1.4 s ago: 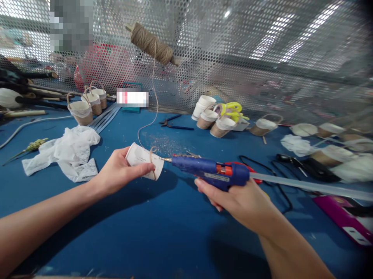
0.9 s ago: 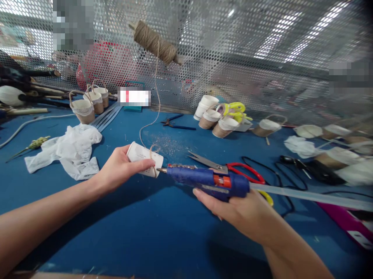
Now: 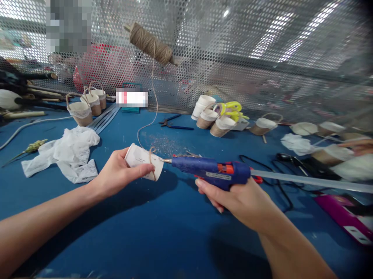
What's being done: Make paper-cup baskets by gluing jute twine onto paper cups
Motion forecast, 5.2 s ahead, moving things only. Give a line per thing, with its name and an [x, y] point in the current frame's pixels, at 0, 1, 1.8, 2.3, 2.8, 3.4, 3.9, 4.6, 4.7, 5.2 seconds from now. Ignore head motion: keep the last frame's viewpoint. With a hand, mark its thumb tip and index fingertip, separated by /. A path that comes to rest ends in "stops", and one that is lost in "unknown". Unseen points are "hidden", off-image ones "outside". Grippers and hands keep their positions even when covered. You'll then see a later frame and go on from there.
white paper cup: [145, 161] [145, 162] [144, 161] [145, 164] [148, 169] [161, 171] [160, 178] [160, 189] [161, 188] [164, 190]
blue hot glue gun: [214, 171] [214, 171] [214, 172] [215, 149] [211, 140] [205, 147] stops
strand of jute twine: [147, 125] [147, 125] [147, 125] [147, 125] [147, 125] [147, 125] [172, 142] [172, 142] [172, 142] [170, 143]
left hand: [156, 166]/[150, 161] [156, 167]/[151, 162] [155, 165]/[150, 160] [156, 169]/[151, 161] [158, 175]/[153, 167] [168, 184]/[162, 178] [170, 179]/[163, 173] [175, 190]/[167, 182] [177, 190]/[167, 183] [175, 193]/[167, 185]
right hand: [196, 182]/[207, 194] [196, 181]/[206, 195] [195, 183]/[206, 196] [202, 159]/[202, 163] [207, 142]/[207, 149] [169, 150]/[156, 166] [186, 153]/[180, 154] [188, 161]/[185, 166] [187, 160]/[184, 165] [184, 160]/[182, 165]

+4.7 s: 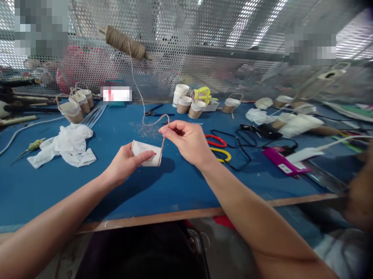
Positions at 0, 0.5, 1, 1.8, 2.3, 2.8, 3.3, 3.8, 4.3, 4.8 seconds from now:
white paper cup: [146, 153] [149, 155] [150, 155] [149, 154] [149, 153] [149, 154] [148, 153] [148, 153] [140, 146] [142, 147]
strand of jute twine: [154, 124] [153, 126] [153, 129] [150, 134] [153, 130] [153, 132] [151, 135] stops
left hand: [156, 151]/[151, 150] [156, 155]/[152, 153] [158, 156]/[153, 154] [156, 155]/[152, 151] [156, 153]/[152, 150] [157, 155]/[153, 151] [156, 153]/[151, 150] [156, 153]/[151, 150] [148, 143]/[144, 142] [150, 145]/[147, 143]
right hand: [160, 129]/[160, 134] [161, 133]/[161, 137] [160, 136]/[160, 140] [157, 141]/[157, 146] [161, 135]/[161, 140] [159, 137]/[160, 143] [156, 140]/[157, 145] [158, 139]/[159, 145] [157, 147]/[156, 149] [156, 150]/[156, 152]

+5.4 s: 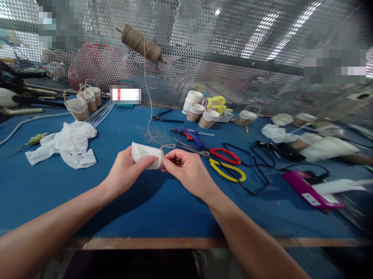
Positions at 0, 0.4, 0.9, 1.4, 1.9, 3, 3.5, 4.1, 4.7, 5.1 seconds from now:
white paper cup: [147, 156] [147, 156] [147, 156] [148, 156] [149, 157] [152, 152] [149, 163] [149, 172] [147, 169] [143, 161]
strand of jute twine: [156, 142] [155, 141] [154, 140] [155, 140] [156, 141] [154, 138] [155, 140] [149, 142] [148, 134] [145, 131]
left hand: [156, 156]/[152, 153] [155, 155]/[152, 152] [155, 155]/[150, 153] [157, 155]/[152, 153] [158, 160]/[155, 155] [157, 159]/[162, 157] [154, 174]/[159, 168] [157, 161]/[156, 175] [151, 160]/[154, 171] [145, 153]/[150, 163]
right hand: [163, 162]/[163, 165] [164, 161]/[162, 164] [162, 163]/[162, 164] [166, 158]/[164, 163] [165, 158]/[166, 165] [171, 147]/[168, 154] [164, 151]/[159, 156] [154, 164]/[153, 164] [169, 148]/[163, 147] [201, 132]/[196, 131]

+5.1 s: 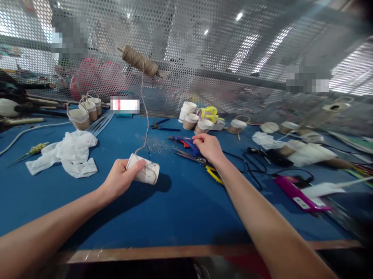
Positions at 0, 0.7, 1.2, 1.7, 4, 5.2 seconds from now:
white paper cup: [143, 169] [141, 167] [138, 163] stops
blue hot glue gun: [188, 143] [186, 142] [200, 136] [191, 156] [188, 161] [190, 159]
left hand: [145, 161]/[150, 171] [142, 160]/[147, 171] [139, 156]/[144, 165] [140, 150]/[144, 160] [140, 153]/[143, 164] [141, 155]/[144, 166]
right hand: [196, 140]/[191, 139] [187, 143]/[191, 148] [189, 150]/[188, 154] [182, 173]/[189, 179] [191, 177]/[181, 181] [190, 175]/[187, 186]

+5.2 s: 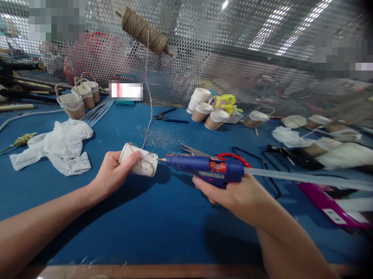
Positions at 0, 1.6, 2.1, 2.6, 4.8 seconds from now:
right hand: [201, 181]/[195, 192] [193, 178]/[204, 191] unknown

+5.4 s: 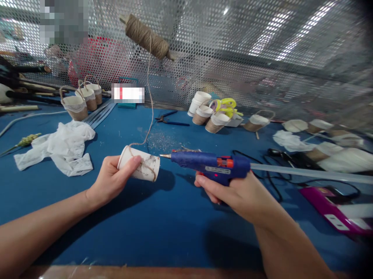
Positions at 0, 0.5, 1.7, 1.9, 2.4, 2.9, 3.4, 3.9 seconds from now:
white paper cup: [140, 164] [139, 162] [147, 177] [152, 185] [148, 182] [149, 184] [149, 182] [148, 181]
blue hot glue gun: [214, 165] [217, 161] [202, 144] stops
strand of jute twine: [148, 133] [148, 134] [146, 139] [148, 142] [176, 126] [174, 131] [172, 133] [166, 134]
left hand: [142, 158]/[145, 171] [139, 155]/[144, 165] [149, 174]/[153, 184] [152, 188]/[144, 205] [153, 171]/[155, 181] [156, 179]/[158, 188] [155, 181]/[154, 193] [154, 180]/[154, 192]
right hand: [196, 176]/[203, 187] [198, 176]/[198, 184] [166, 144]/[159, 160] [142, 162]/[133, 175] [182, 141]/[179, 146] [177, 143]/[177, 149] [172, 146]/[172, 152] [168, 150]/[168, 155]

